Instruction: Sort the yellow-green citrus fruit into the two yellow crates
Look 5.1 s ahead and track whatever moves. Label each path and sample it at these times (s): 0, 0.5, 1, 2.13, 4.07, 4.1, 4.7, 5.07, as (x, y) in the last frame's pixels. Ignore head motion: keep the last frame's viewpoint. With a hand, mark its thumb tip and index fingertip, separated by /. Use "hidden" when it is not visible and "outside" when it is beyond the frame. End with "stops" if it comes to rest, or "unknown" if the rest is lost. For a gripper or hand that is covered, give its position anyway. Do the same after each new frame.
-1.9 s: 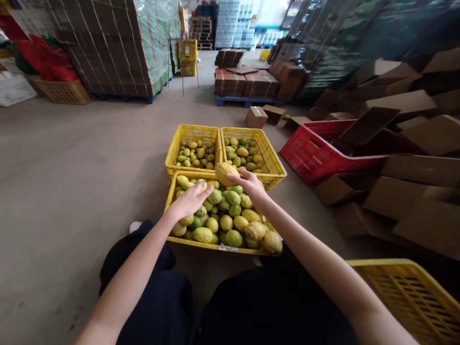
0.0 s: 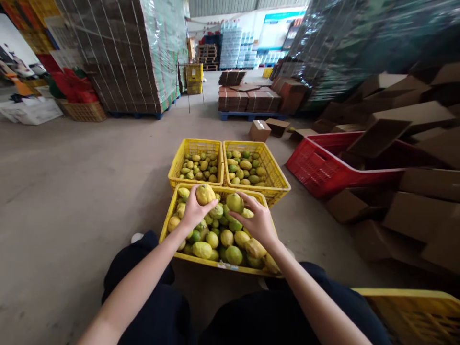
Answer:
large bumpy yellow citrus fruit: (206, 195) (219, 205) (213, 212) (205, 196) (209, 206) (209, 205) (231, 194) (231, 203)
small green citrus fruit: (235, 202) (237, 206) (234, 216) (222, 204) hidden hidden (210, 191) (212, 197)
left hand: (217, 199)/(205, 187) (233, 221)/(225, 196) (221, 206)/(217, 196) (199, 181)/(209, 182) (210, 189)/(216, 191) (210, 189)/(215, 191) (222, 201)/(213, 183) (214, 187)/(214, 191)
right hand: (228, 209)/(232, 193) (235, 213)/(235, 196) (236, 217)/(231, 208) (222, 208)/(227, 196) (201, 216)/(209, 199) (202, 215)/(209, 198) (223, 200)/(233, 185) (228, 201)/(230, 195)

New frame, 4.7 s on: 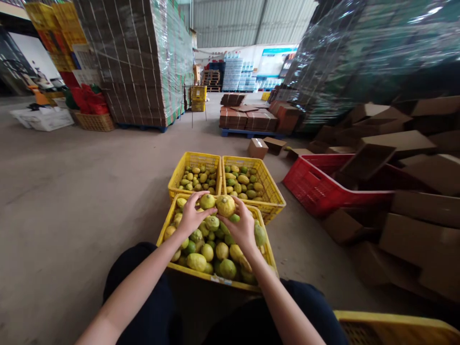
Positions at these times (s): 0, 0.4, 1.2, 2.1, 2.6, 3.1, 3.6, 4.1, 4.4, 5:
large bumpy yellow citrus fruit: (226, 205) (225, 214) (228, 207) (226, 205) (224, 217) (220, 220) (227, 217) (227, 217) (228, 214) (231, 206)
small green citrus fruit: (207, 201) (208, 208) (208, 203) (210, 200) (206, 212) (202, 214) (200, 212) (203, 211) (202, 207) (209, 200)
left hand: (217, 211)/(210, 194) (211, 198)/(210, 202) (213, 206)/(207, 197) (206, 194)/(206, 193) (203, 195)/(211, 197) (200, 202)/(206, 203) (194, 199)/(198, 202) (198, 196)/(206, 198) (198, 198)/(205, 196) (219, 207)/(210, 193)
right hand: (218, 211)/(228, 197) (223, 211)/(225, 207) (220, 209)/(230, 200) (230, 205)/(231, 201) (219, 211)/(220, 209) (223, 206)/(219, 211) (231, 202)/(227, 207) (231, 203)/(224, 208) (233, 203)/(227, 208) (221, 211)/(236, 198)

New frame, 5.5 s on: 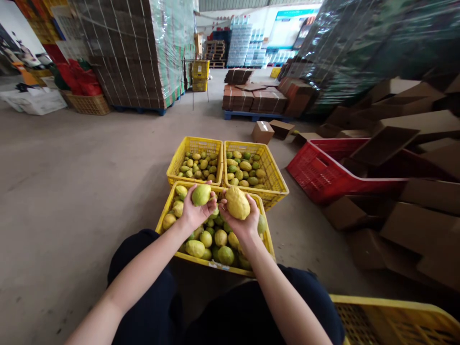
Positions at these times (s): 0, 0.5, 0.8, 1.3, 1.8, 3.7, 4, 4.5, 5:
large bumpy yellow citrus fruit: (237, 203) (234, 206) (262, 200) (262, 202) (218, 222) hidden hidden hidden hidden
small green citrus fruit: (201, 195) (204, 201) (222, 237) (216, 177) hidden hidden hidden hidden hidden
large yellow-green citrus fruit: hidden hidden hidden hidden hidden (211, 211) (206, 213) (285, 195) (303, 214)
left hand: (198, 185)/(211, 180) (201, 190)/(208, 183) (228, 230)/(234, 229) (198, 181)/(205, 183) (198, 187)/(205, 185) (178, 204)/(171, 204) (189, 217)/(186, 216) (207, 225)/(204, 221) (227, 231)/(220, 227)
right hand: (243, 193)/(235, 189) (243, 193)/(235, 187) (271, 190)/(266, 183) (270, 194)/(265, 185) (217, 210)/(218, 211) (212, 219)/(212, 205) (200, 222)/(207, 210) (303, 192)/(281, 186) (320, 203)/(299, 198)

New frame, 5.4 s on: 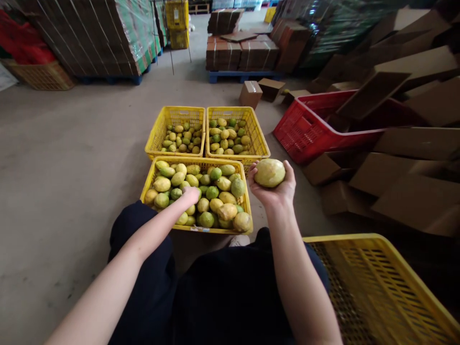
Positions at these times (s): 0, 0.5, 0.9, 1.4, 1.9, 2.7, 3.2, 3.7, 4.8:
large yellow-green citrus fruit: (270, 172) (258, 170) (239, 166) (216, 163) (215, 162) (213, 155) (212, 156) (215, 163) (211, 161)
small smooth pale yellow citrus fruit: hidden hidden (189, 204) (171, 140) (187, 150) (192, 158) (191, 158) (189, 169) (190, 165)
left hand: (200, 203)/(199, 197) (209, 195)/(203, 194) (199, 199)/(191, 195) (165, 138)/(174, 141) (182, 146)/(184, 147) (187, 156)/(191, 151) (186, 153)/(187, 155) (179, 168)/(192, 156) (185, 151)/(193, 154)
right hand: (285, 159)/(267, 159) (270, 155)/(256, 157) (249, 149)/(241, 154) (225, 142)/(213, 152) (223, 145)/(215, 152) (213, 152)/(215, 149) (211, 154)/(214, 148) (220, 170)/(211, 148) (214, 150)/(211, 152)

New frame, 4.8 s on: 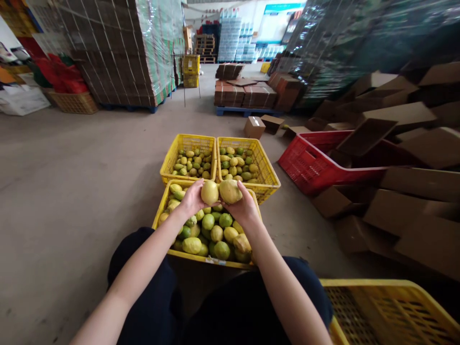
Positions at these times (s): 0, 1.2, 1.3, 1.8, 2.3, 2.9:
large yellow-green citrus fruit: (231, 191) (232, 199) (231, 200) (230, 204) (233, 201) (228, 193)
small smooth pale yellow citrus fruit: (210, 193) (200, 194) (202, 196) (202, 199) (199, 193) (201, 187)
left hand: (206, 180)/(213, 183) (198, 177)/(204, 182) (200, 178)/(207, 185) (204, 181)/(211, 195) (198, 177)/(205, 179) (196, 181)/(205, 178)
right hand: (234, 181)/(231, 182) (238, 181)/(226, 186) (238, 181)/(227, 188) (234, 188)/(223, 192) (239, 184)/(229, 186) (234, 184)/(228, 183)

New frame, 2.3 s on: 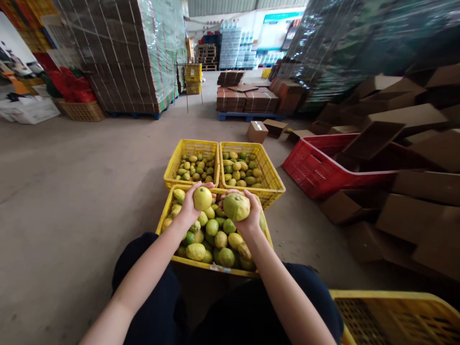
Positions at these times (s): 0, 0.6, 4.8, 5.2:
large yellow-green citrus fruit: (236, 206) (231, 198) hidden hidden
left hand: (201, 182)/(208, 184) (199, 186)/(208, 183) (179, 223)/(178, 215) (183, 221)/(180, 208)
right hand: (242, 189)/(233, 191) (238, 189)/(231, 188) (236, 202)/(232, 199) (244, 199)/(243, 193)

